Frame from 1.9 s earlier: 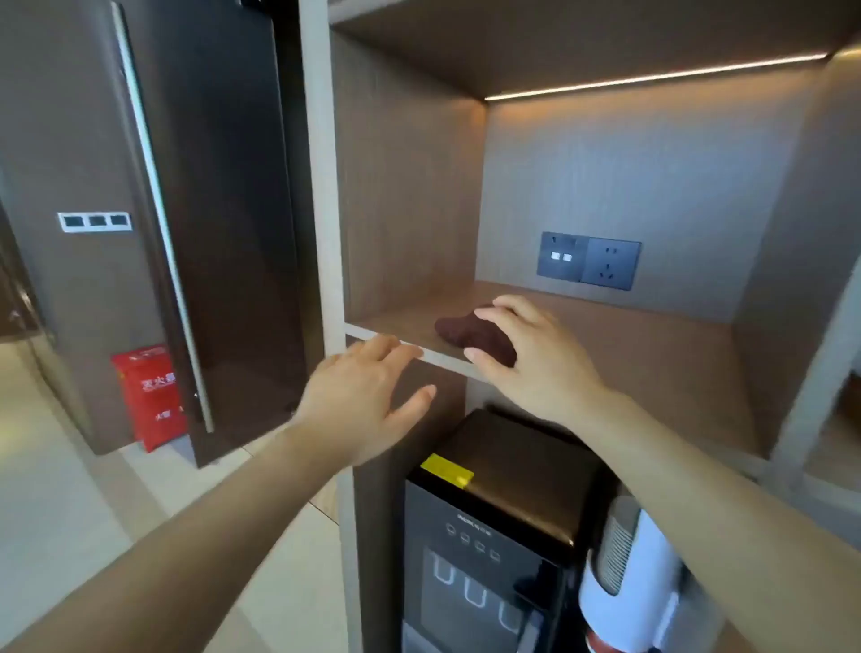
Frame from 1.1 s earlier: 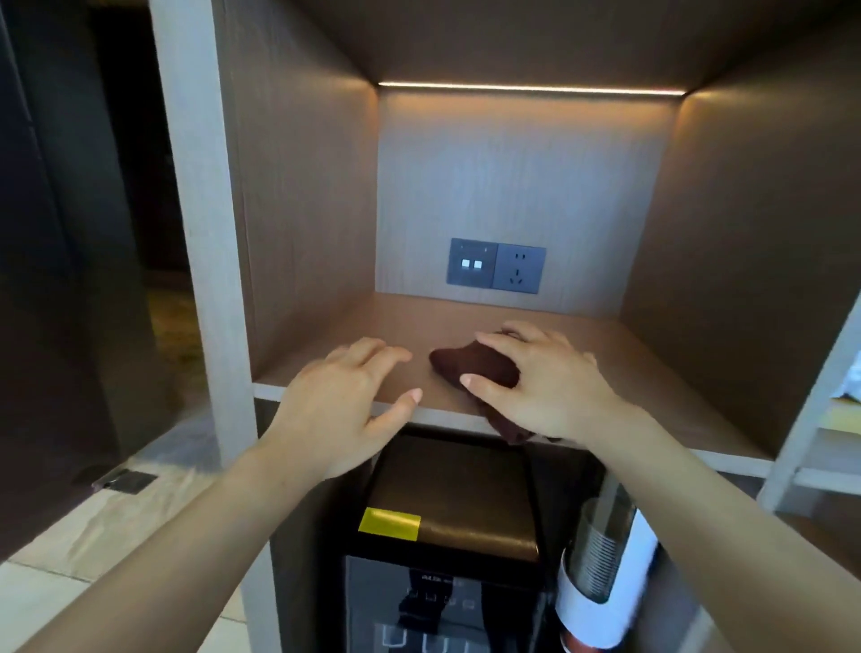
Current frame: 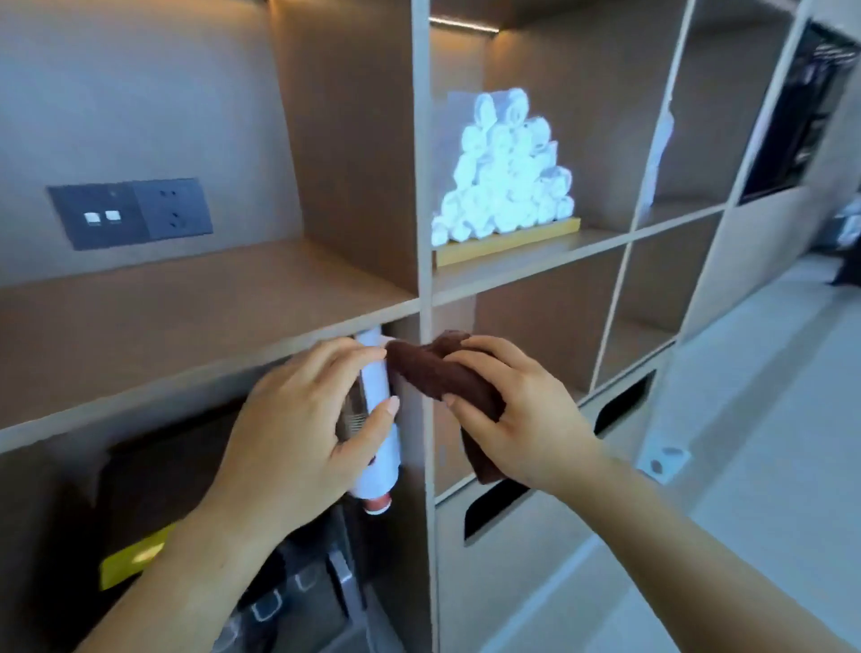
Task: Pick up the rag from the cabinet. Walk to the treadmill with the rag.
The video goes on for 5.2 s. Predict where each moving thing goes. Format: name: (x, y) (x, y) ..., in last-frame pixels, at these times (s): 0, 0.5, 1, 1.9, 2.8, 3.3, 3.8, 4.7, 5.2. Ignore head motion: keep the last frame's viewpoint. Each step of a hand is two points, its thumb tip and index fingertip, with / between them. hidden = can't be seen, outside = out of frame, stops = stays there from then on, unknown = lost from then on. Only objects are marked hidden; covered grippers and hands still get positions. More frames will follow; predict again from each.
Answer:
dark brown rag: (460, 385) outside outside outside outside outside outside outside outside
left hand: (391, 395)/(389, 358) outside outside outside outside outside outside outside outside
right hand: (448, 398)/(440, 361) outside outside outside outside outside outside outside outside

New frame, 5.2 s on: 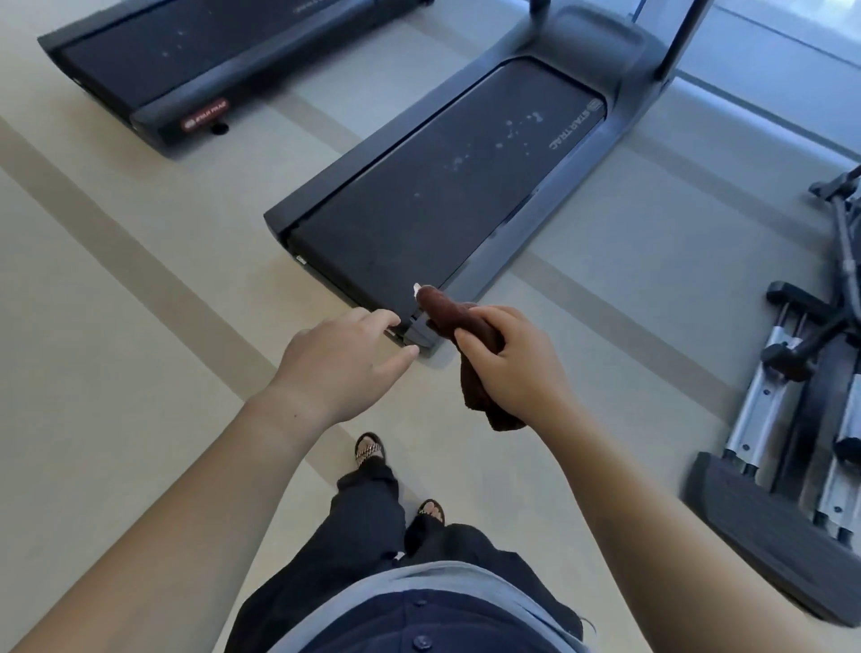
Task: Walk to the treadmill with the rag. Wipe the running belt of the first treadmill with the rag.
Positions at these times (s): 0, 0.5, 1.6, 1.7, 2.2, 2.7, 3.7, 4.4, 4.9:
dark brown rag: (474, 337) (532, 163) (555, 102) (544, 106) (518, 127) (536, 116) (572, 82) (572, 93) (559, 84)
left hand: (416, 339)/(400, 312) (495, 134)/(484, 125) (539, 108)/(520, 111) (530, 110)/(513, 112) (514, 128)/(501, 130) (529, 118)/(515, 122) (560, 89)/(550, 88) (553, 100)/(544, 92) (550, 97)/(538, 89)
right hand: (461, 330)/(451, 318) (523, 155)/(516, 151) (551, 101)/(544, 100) (541, 103)/(534, 102) (517, 124)/(512, 125) (532, 113)/(529, 116) (571, 82)/(567, 80) (567, 99)/(564, 89) (552, 86)/(549, 77)

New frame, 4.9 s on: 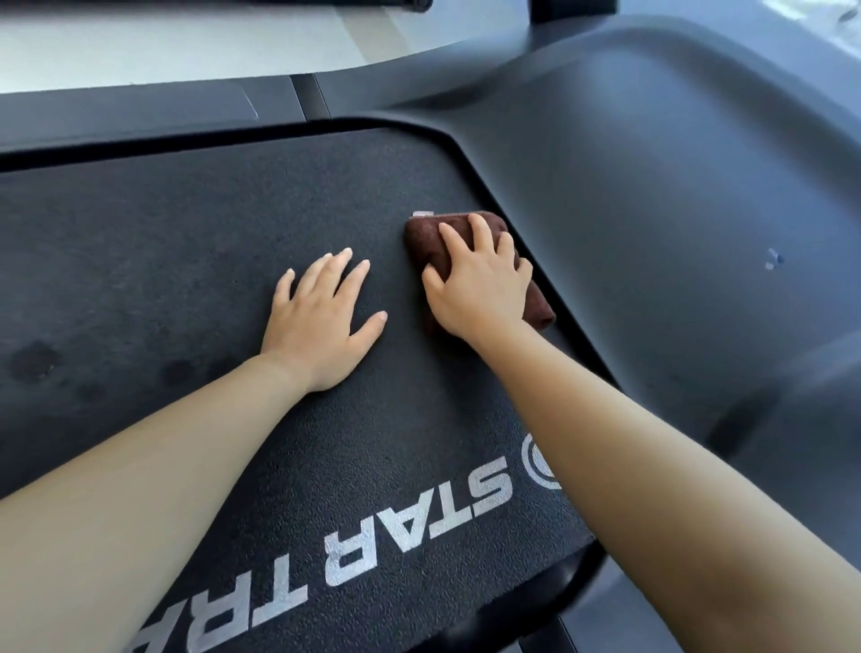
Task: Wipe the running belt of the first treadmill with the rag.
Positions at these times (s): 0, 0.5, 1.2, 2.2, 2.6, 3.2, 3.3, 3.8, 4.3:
dark brown rag: (471, 267) (472, 269) (422, 173) (372, 176) (379, 169) (381, 322) (380, 314) (374, 235) (503, 387)
left hand: (380, 310)/(361, 255) (394, 268)/(378, 220) (369, 237)/(348, 192) (333, 238)/(315, 195) (331, 237)/(312, 195) (286, 329)/(280, 278) (285, 330)/(281, 279) (287, 327)/(284, 279) (372, 373)/(362, 314)
right hand: (426, 266)/(444, 226) (430, 270)/(443, 225) (390, 173)/(402, 138) (337, 168)/(347, 139) (345, 167)/(355, 131) (325, 340)/(355, 276) (325, 328)/(353, 267) (330, 241)/(352, 200) (465, 403)/(486, 336)

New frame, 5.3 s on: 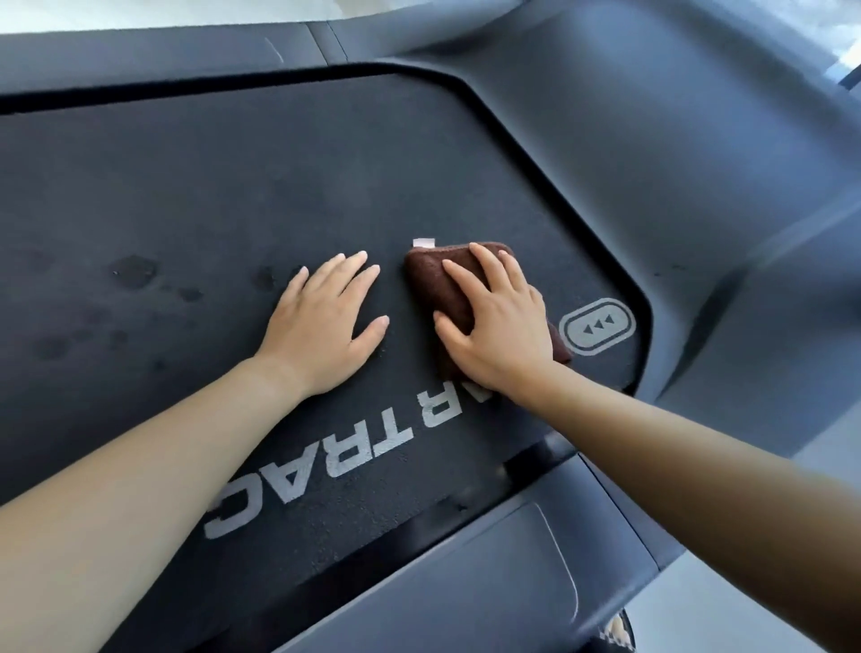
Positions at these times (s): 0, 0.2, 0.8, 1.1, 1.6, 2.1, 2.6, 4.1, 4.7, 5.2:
dark brown rag: (474, 307) (430, 269) (335, 138) (382, 183) (363, 172) (325, 114) (326, 246) (293, 271) (203, 130) (232, 172)
left hand: (383, 315)/(371, 262) (337, 289)/(317, 238) (300, 245)/(273, 196) (298, 244)/(272, 196) (303, 226)/(282, 178) (304, 223)/(281, 177) (219, 267)/(202, 222) (194, 272)/(177, 222) (138, 198)/(114, 157) (137, 204)/(113, 164)
right hand: (437, 313)/(447, 263) (392, 274)/(399, 231) (298, 141)/(306, 111) (338, 192)/(354, 154) (324, 168)/(332, 129) (292, 119)/(296, 86) (283, 260)/(284, 212) (252, 278)/(259, 233) (150, 129)/(159, 99) (181, 176)/(191, 140)

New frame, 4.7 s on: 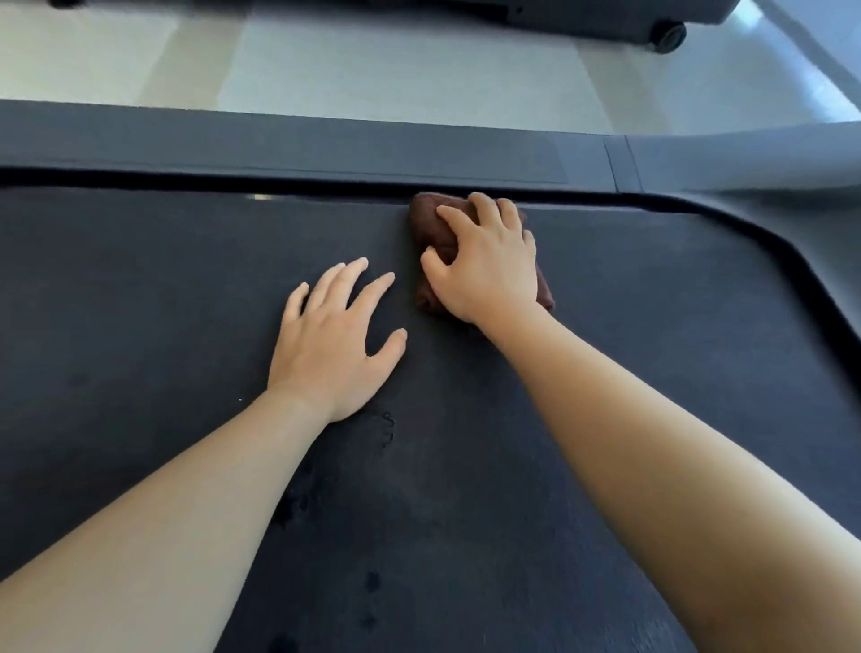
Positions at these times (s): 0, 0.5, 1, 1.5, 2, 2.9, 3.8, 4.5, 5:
dark brown rag: (475, 253) (497, 318) (561, 634) outside outside (423, 460) (412, 229) (408, 388) (352, 475)
left hand: (398, 327)/(387, 270) (395, 333)/(384, 280) (422, 564)/(405, 464) (475, 635)/(468, 529) (463, 642)/(465, 537) (336, 407)/(317, 338) (336, 315)/(331, 262) (290, 451)/(290, 385) (259, 432)/(262, 367)
right hand: (428, 247)/(443, 211) (448, 316)/(465, 270) (522, 652)/(531, 554) outside outside (361, 459)/(381, 394) (363, 217)/(380, 185) (343, 394)/(369, 336) (281, 483)/(306, 414)

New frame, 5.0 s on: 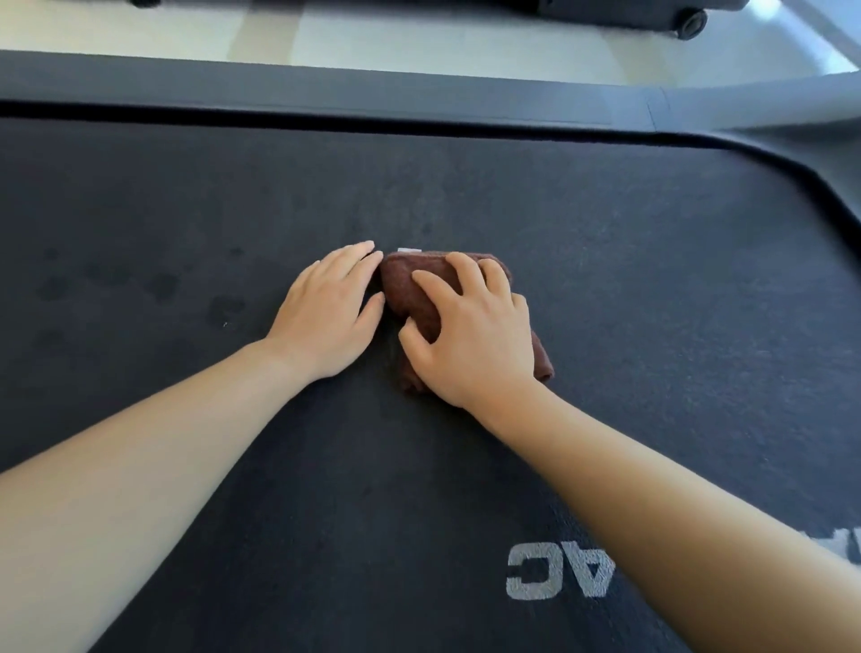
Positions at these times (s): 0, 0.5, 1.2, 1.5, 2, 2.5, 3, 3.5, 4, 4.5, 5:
dark brown rag: (457, 319) (433, 185) (439, 240) (428, 297) (392, 451) (478, 561) (380, 460) (378, 285) (379, 169) (377, 201) (385, 253)
left hand: (380, 292)/(378, 247) (369, 212)/(362, 173) (368, 212)/(360, 175) (344, 258)/(348, 221) (285, 443)/(288, 377) (296, 477)/(297, 399) (254, 425)/(256, 356) (304, 261)/(311, 218) (301, 250)/(303, 203) stops
right hand: (407, 317)/(418, 276) (392, 175)/(407, 148) (398, 232)/(421, 205) (378, 288)/(407, 248) (328, 464)/(350, 401) (422, 571)/(436, 496) (308, 454)/(342, 395) (324, 266)/(356, 243) (336, 153)/(361, 142) (333, 187)/(356, 163) (335, 245)/(361, 210)

